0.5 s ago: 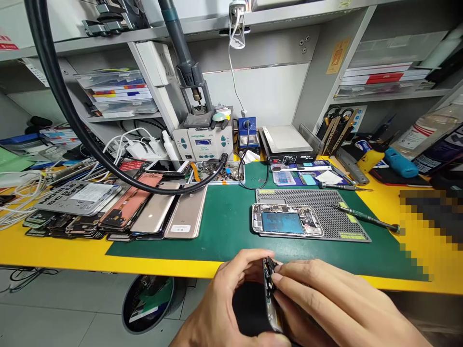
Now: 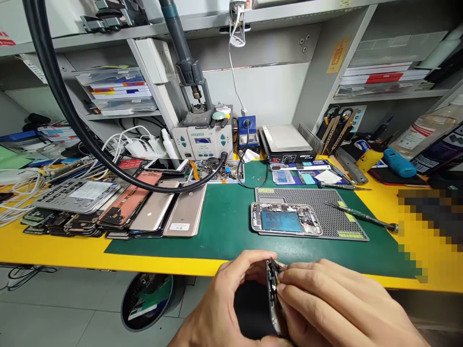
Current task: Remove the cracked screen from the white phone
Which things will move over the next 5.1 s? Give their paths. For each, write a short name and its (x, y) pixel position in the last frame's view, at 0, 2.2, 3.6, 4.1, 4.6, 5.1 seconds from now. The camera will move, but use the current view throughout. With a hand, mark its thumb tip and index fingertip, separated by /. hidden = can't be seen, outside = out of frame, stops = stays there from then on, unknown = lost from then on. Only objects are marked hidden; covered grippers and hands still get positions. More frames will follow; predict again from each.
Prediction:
black phone screen assembly with yellow sticker: (274, 301) (271, 313) (273, 304) (267, 308) (272, 312) (272, 317)
small earpiece speaker flex cable: hidden (278, 278) (282, 272) (280, 275) (281, 275) (290, 273)
left hand: outside/(272, 258) (259, 262)/(275, 259) (258, 263)/(271, 256) (252, 266)/(273, 259) (258, 269)/(265, 260) (256, 265)/(305, 317)

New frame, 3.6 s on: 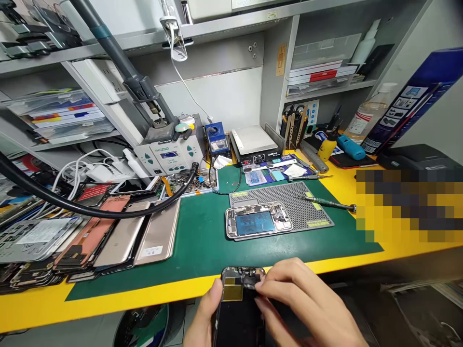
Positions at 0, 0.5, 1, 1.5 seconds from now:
black phone screen assembly with yellow sticker: (240, 316) (235, 322) (240, 325) (242, 330)
left hand: (227, 274)/(242, 262) (222, 279)/(244, 266) (228, 281)/(237, 268) (227, 276)/(274, 321)
right hand: (270, 296)/(257, 291) (265, 307)/(258, 282) (266, 297)/(255, 292) (262, 278)/(270, 291)

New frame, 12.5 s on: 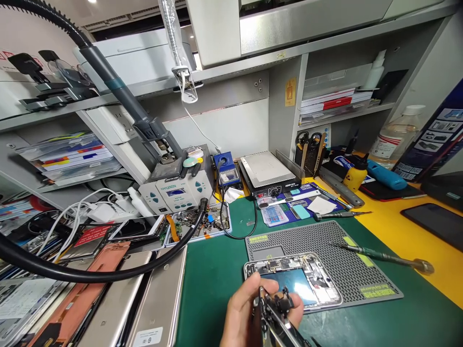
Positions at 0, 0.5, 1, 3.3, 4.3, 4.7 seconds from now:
black phone screen assembly with yellow sticker: hidden hidden (289, 339) outside outside outside
long metal tweezers: hidden hidden (421, 330) (393, 232) stops

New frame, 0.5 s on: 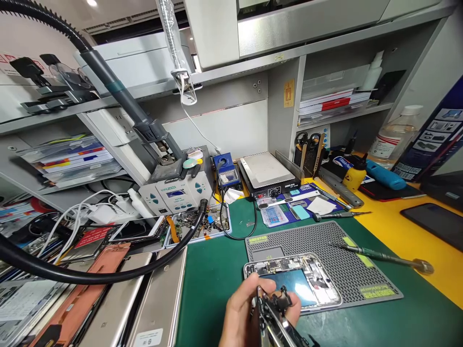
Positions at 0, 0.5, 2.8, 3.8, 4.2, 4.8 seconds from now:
black phone screen assembly with yellow sticker: hidden (288, 338) outside outside outside outside
long metal tweezers: hidden (418, 328) (391, 232) stops

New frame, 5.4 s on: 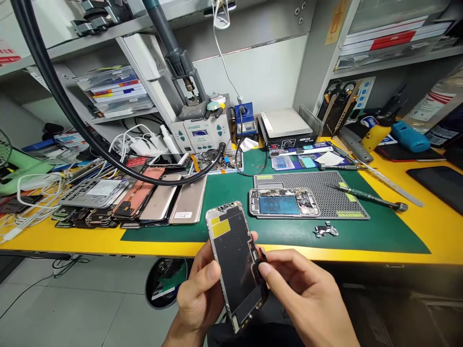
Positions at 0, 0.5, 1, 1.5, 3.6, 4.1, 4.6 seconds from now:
black phone screen assembly with yellow sticker: (235, 264) (237, 262) (240, 263) (242, 265) hidden hidden (227, 200)
small earpiece speaker flex cable: (326, 229) (326, 229) (326, 229) (326, 229) hidden hidden (331, 239)
left hand: (220, 261)/(243, 233) (216, 249)/(253, 236) (219, 250)/(252, 236) (220, 251)/(253, 235) unknown
right hand: (259, 267)/(256, 261) (262, 267)/(258, 272) (268, 267)/(264, 285) (269, 267)/(278, 302) unknown

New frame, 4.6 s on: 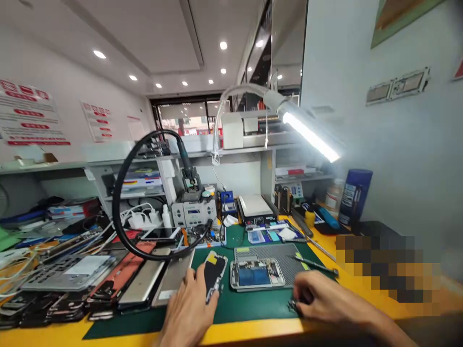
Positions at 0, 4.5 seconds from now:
small earpiece speaker flex cable: (294, 307) (255, 294)
left hand: (209, 289)/(206, 268) (247, 318)/(253, 302)
right hand: (303, 310)/(301, 311) (292, 268)/(292, 273)

